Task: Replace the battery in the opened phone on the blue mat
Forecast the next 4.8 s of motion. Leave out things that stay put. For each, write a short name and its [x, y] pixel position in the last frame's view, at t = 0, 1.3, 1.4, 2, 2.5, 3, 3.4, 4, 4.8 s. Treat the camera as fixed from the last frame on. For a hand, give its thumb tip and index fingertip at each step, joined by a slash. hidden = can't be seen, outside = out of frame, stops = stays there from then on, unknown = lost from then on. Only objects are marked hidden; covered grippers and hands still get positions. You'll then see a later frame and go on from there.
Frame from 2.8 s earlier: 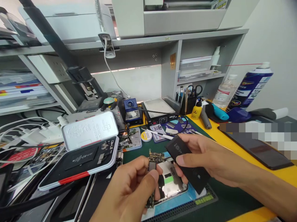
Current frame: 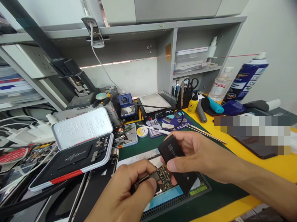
black phone battery: [178, 164] [176, 160] [176, 162] [176, 165] [193, 162] [198, 164] [186, 170] [178, 170] [177, 168]
phone logic board: hidden [141, 159] [142, 160] [143, 160] [146, 159] [148, 159] [147, 158] [149, 158] [150, 159]
right hand: [168, 175]/[168, 157] [170, 154]/[163, 147] [169, 156]/[162, 149] [167, 160]/[160, 155] [178, 153]/[160, 157] [181, 152]/[163, 156] [169, 159]/[157, 144] [158, 166]/[155, 138] [160, 164]/[162, 152]

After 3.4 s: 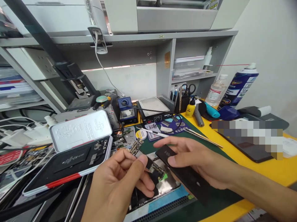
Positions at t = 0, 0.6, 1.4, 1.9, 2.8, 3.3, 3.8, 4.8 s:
black phone battery: [184, 173] [177, 172] [175, 170] [175, 170] [173, 171] [172, 171] [172, 190] [169, 176]
left hand: [148, 155]/[140, 172] [156, 153]/[144, 168] [151, 151]/[147, 163] [162, 165]/[152, 161] [164, 168]/[149, 164] [164, 167]/[152, 164] [165, 168]/[152, 165] [166, 176]/[153, 169]
right hand: [168, 161]/[156, 147] [157, 169]/[154, 141] [160, 167]/[161, 155] [161, 163]/[160, 153] [160, 167]/[160, 156] [160, 167]/[161, 158] [157, 168]/[159, 160] [158, 168]/[157, 151]

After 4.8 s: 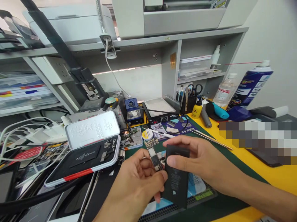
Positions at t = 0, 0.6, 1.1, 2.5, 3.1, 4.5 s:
black phone battery: [177, 175] [184, 175] [185, 175] [184, 178] [183, 179] [182, 146]
phone logic board: [155, 160] [155, 156] [159, 158] [160, 159] [160, 161] [128, 136]
left hand: [174, 174]/[160, 168] [170, 163]/[164, 159] [171, 166]/[168, 162] [173, 178]/[167, 175] [173, 176]/[167, 176] [140, 142]/[135, 148]
right hand: [165, 166]/[164, 151] [167, 160]/[171, 170] [170, 171]/[174, 181] [172, 177]/[172, 184] [171, 179]/[171, 185] [177, 136]/[179, 140]

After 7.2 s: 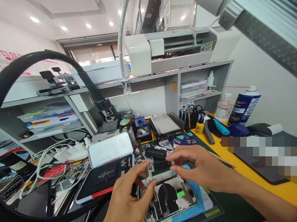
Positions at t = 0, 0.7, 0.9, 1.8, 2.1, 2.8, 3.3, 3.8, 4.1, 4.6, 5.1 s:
phone logic board: [160, 168] [162, 175] [166, 175] [163, 173] [161, 174] [162, 177] [164, 176] [163, 175] stops
left hand: [152, 180]/[150, 162] [154, 184]/[156, 179] [157, 185]/[155, 180] [157, 172]/[155, 171] [156, 173]/[154, 171] [158, 178]/[153, 177] [158, 175]/[155, 179] [154, 173]/[156, 178] [153, 172]/[157, 176] [158, 178]/[156, 176] [157, 175]/[156, 176]
right hand: [172, 166]/[166, 163] [177, 169]/[176, 173] [179, 170]/[177, 172] [174, 177]/[173, 169] [176, 179]/[174, 169] [172, 183]/[171, 174] [173, 184]/[172, 175] [175, 181]/[172, 169] [174, 180]/[172, 168] [175, 182]/[173, 169] [174, 179]/[173, 170]

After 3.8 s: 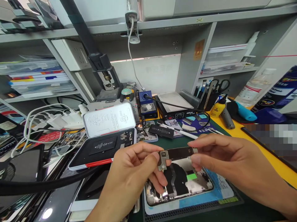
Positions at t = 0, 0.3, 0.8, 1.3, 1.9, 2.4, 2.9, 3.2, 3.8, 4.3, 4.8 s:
phone logic board: [177, 154] [177, 153] [179, 153] [181, 154] [177, 151] [176, 156] [179, 166] [179, 168] [181, 167] [179, 165] [179, 166]
left hand: [167, 151]/[166, 157] [165, 149]/[167, 155] [172, 158]/[167, 155] [171, 153]/[166, 154] [164, 144]/[166, 156] [166, 144]/[164, 157] [181, 164]/[180, 168] [183, 167]/[183, 167] [184, 165]/[190, 164] [182, 162]/[186, 164] [191, 171]/[188, 167]
right hand: [192, 163]/[188, 149] [192, 162]/[188, 148] [194, 165]/[191, 150] [193, 161]/[191, 150] [196, 162]/[197, 166] [193, 169]/[195, 180] [184, 198]/[189, 195] [185, 204]/[186, 201] [187, 180]/[190, 183] [183, 186]/[177, 178] [182, 178]/[183, 180]

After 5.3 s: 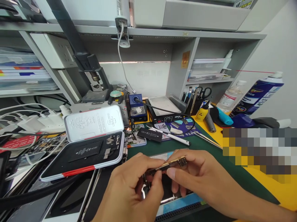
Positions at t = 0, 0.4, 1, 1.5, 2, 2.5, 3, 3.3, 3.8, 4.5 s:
phone logic board: [165, 166] [165, 166] [166, 166] [166, 166] [165, 168] [164, 171] [164, 169] [163, 171] [162, 165] [183, 146]
left hand: [161, 172]/[172, 164] [160, 171]/[171, 165] [159, 174]/[168, 163] [158, 173]/[168, 162] [163, 172]/[167, 174] [161, 170]/[165, 182] [163, 170]/[169, 176] [163, 174]/[165, 180] [164, 167]/[164, 173] [134, 150]/[139, 149]
right hand: [165, 181]/[164, 174] [165, 178]/[163, 173] [167, 172]/[174, 184] [172, 163]/[175, 185] [170, 167]/[175, 187] [170, 176]/[171, 190] [170, 173]/[171, 190] [170, 176]/[171, 191] [171, 162]/[174, 184] [177, 139]/[180, 152]

